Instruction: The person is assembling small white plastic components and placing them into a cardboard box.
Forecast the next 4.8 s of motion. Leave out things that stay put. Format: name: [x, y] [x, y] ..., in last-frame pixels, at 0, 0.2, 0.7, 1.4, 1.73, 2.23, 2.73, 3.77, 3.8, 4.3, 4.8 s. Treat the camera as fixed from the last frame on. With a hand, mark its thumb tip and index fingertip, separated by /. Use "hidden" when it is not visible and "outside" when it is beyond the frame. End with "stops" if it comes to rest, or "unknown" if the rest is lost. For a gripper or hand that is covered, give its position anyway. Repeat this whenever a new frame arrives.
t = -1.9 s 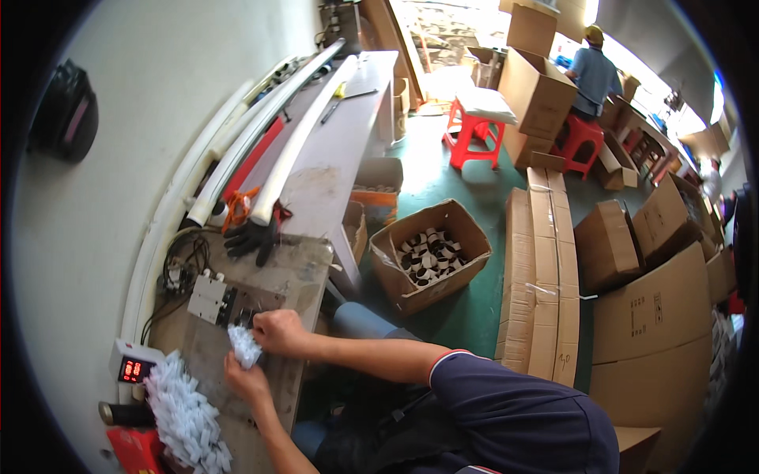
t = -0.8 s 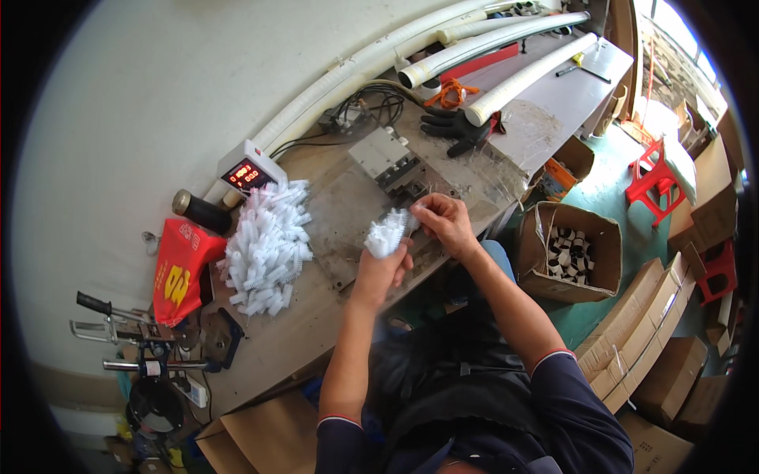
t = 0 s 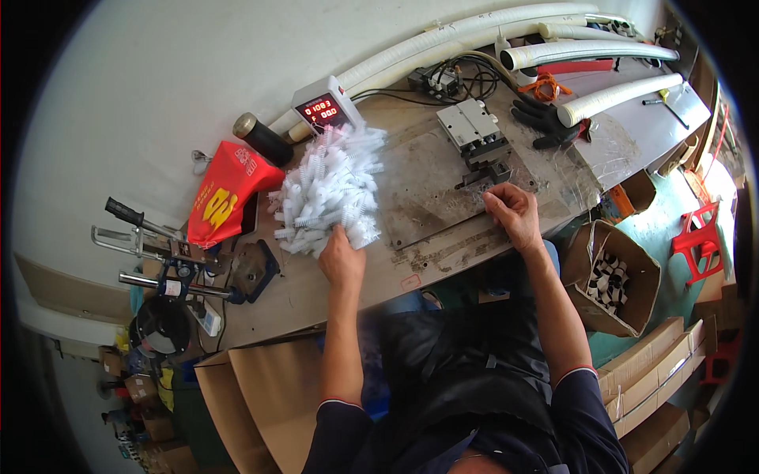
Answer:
bunch of small white brushes: [356, 225] [357, 227] [426, 222] [407, 181] [416, 189] [419, 192] [422, 192] [479, 183] [482, 185] [433, 194] [453, 214]
small white brush: hidden hidden [442, 206] [486, 183] [487, 182] [487, 179] [485, 178] hidden hidden [475, 188] [476, 197]
left hand: [352, 238]/[344, 228] [352, 235]/[343, 227] [449, 230]/[444, 228] [426, 185]/[422, 183] [432, 192]/[429, 189] [434, 196]/[430, 191] [434, 196]/[429, 189] [464, 196]/[460, 185] [468, 195]/[465, 183] [440, 206]/[440, 197] [446, 212]/[443, 200]
right hand: [485, 196]/[485, 199] [484, 197]/[484, 200] [449, 224]/[449, 221] [494, 197]/[499, 198] [495, 195]/[499, 198] [494, 191]/[498, 197] [490, 189]/[495, 193] [494, 187]/[500, 190] [498, 187]/[504, 190] [487, 192]/[489, 183] [483, 200]/[482, 187]

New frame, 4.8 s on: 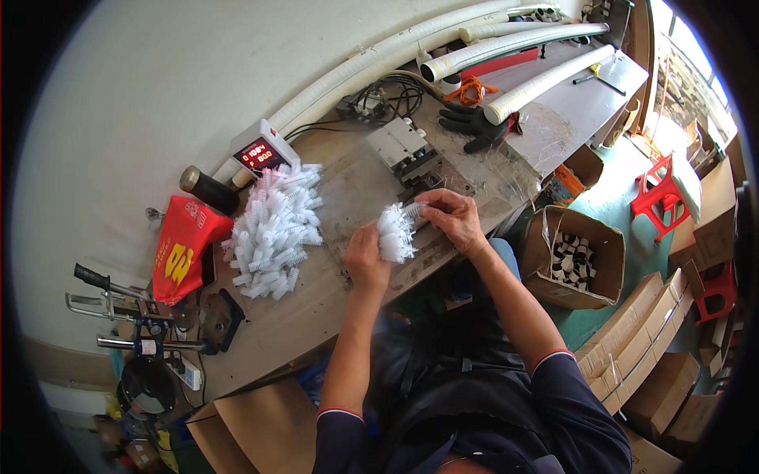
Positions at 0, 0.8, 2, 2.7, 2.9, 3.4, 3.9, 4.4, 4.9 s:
bunch of small white brushes: [395, 232] [227, 383] hidden hidden hidden hidden hidden hidden hidden
small white brush: hidden hidden hidden hidden hidden [388, 241] [422, 214] [426, 193] [426, 190]
small white brush: hidden hidden hidden hidden hidden [383, 246] [352, 219] [334, 207] [334, 207]
left hand: [387, 232]/[383, 221] [234, 386]/[226, 380] [318, 261]/[316, 249] [311, 245]/[314, 238] [317, 242]/[320, 236] [370, 237]/[370, 233] [347, 215]/[348, 215] [355, 229]/[347, 224] unknown
right hand: [422, 213]/[419, 201] [439, 193]/[435, 192] [445, 216]/[443, 216] [496, 254]/[494, 255] [500, 232]/[499, 234] [434, 234]/[433, 223] [437, 233]/[440, 231] [438, 208]/[441, 209] [436, 206]/[440, 205]

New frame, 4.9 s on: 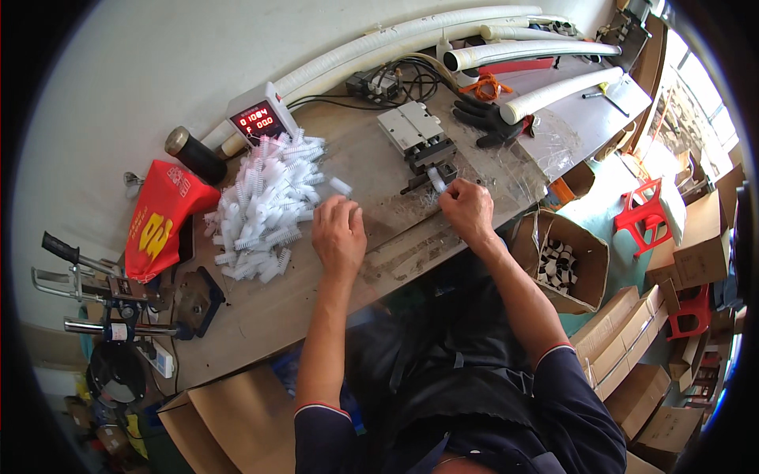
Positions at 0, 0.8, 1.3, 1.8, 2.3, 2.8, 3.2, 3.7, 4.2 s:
small white brush: [436, 179] [435, 179] [434, 172] [432, 173] [429, 173] [418, 181] [430, 193] [428, 202] hidden
right hand: [446, 196]/[448, 196] [442, 195]/[445, 196] [442, 184]/[449, 190] [447, 181]/[450, 191] [442, 182]/[445, 191] [443, 189]/[441, 185] [441, 195]/[437, 190] [435, 198]/[435, 202] [430, 197]/[431, 202]

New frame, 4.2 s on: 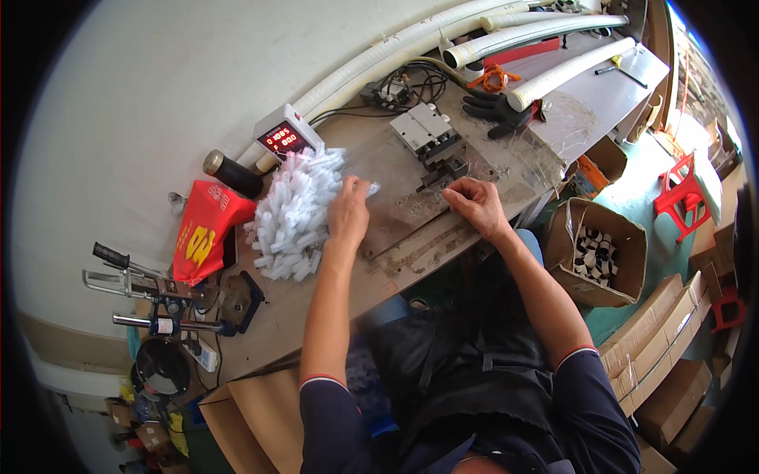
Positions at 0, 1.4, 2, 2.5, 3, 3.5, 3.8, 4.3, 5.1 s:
small white brush: hidden [400, 189] [398, 192] [427, 188] [433, 193] [415, 209] [421, 209] [424, 219] [232, 337]
small white brush: [371, 188] [449, 173] [450, 174] [446, 172] [443, 173] [442, 190] [442, 191] [430, 209] [224, 325]
left hand: [358, 194]/[363, 182] [408, 184]/[404, 184] [408, 188]/[403, 186] [429, 193]/[422, 184] [425, 198]/[425, 187] [409, 213]/[413, 198] [416, 208]/[419, 196] [420, 227]/[414, 218] [233, 331]/[227, 330]
right hand: [445, 193]/[448, 198] [459, 186]/[466, 189] [458, 184]/[464, 189] [455, 182]/[464, 186] [456, 181]/[463, 185] [458, 186]/[455, 180] [456, 188]/[454, 184] [442, 199]/[437, 194] [243, 280]/[228, 271]

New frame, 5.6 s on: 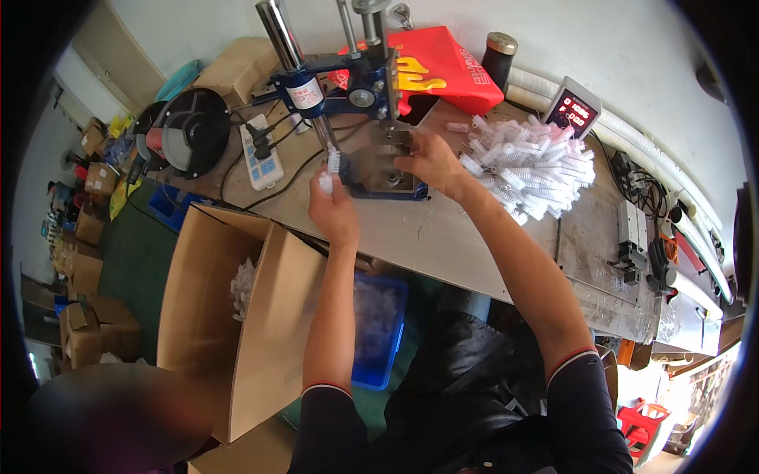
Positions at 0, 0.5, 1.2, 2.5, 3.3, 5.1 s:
small white brush: [326, 182] [326, 208] [368, 191] [369, 188] [364, 186] hidden
small white brush: [333, 161] [338, 183] [382, 179] [381, 180] [380, 182] hidden
blue manual lever press: [350, 95] [337, 105] [345, 101] [340, 102] [330, 103] [320, 95]
left hand: [334, 177]/[327, 169] [335, 200]/[332, 193] [378, 189]/[377, 178] [378, 191]/[383, 187] [379, 190]/[384, 188] [294, 274]/[288, 263]
right hand: [396, 162]/[397, 145] [420, 174]/[416, 151] outside [489, 110]/[501, 116] [460, 143]/[478, 142] [530, 219]/[540, 187]

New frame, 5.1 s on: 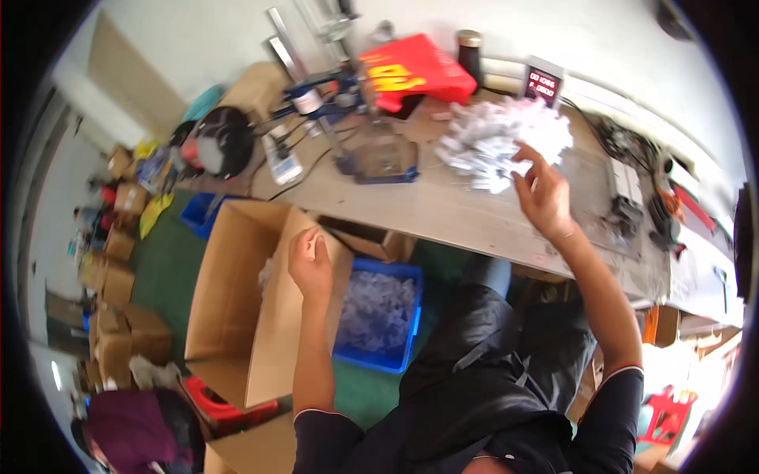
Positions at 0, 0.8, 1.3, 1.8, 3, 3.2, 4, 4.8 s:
small white brush: hidden hidden [501, 183] [485, 178] [622, 243] [622, 238] [624, 238] [621, 231]
left hand: [320, 239]/[316, 228] [491, 200]/[493, 185] [498, 192]/[492, 184] [476, 183]/[480, 169] [567, 203]/[567, 188] [567, 207]/[569, 193] [569, 208]/[571, 197] [607, 231]/[609, 224]
right hand: [516, 176]/[518, 146] [601, 309]/[605, 306] [578, 321]/[580, 320] [589, 319]/[592, 317] [620, 258]/[618, 259] [621, 254]/[618, 256] [625, 249]/[621, 254] [625, 243]/[624, 248]

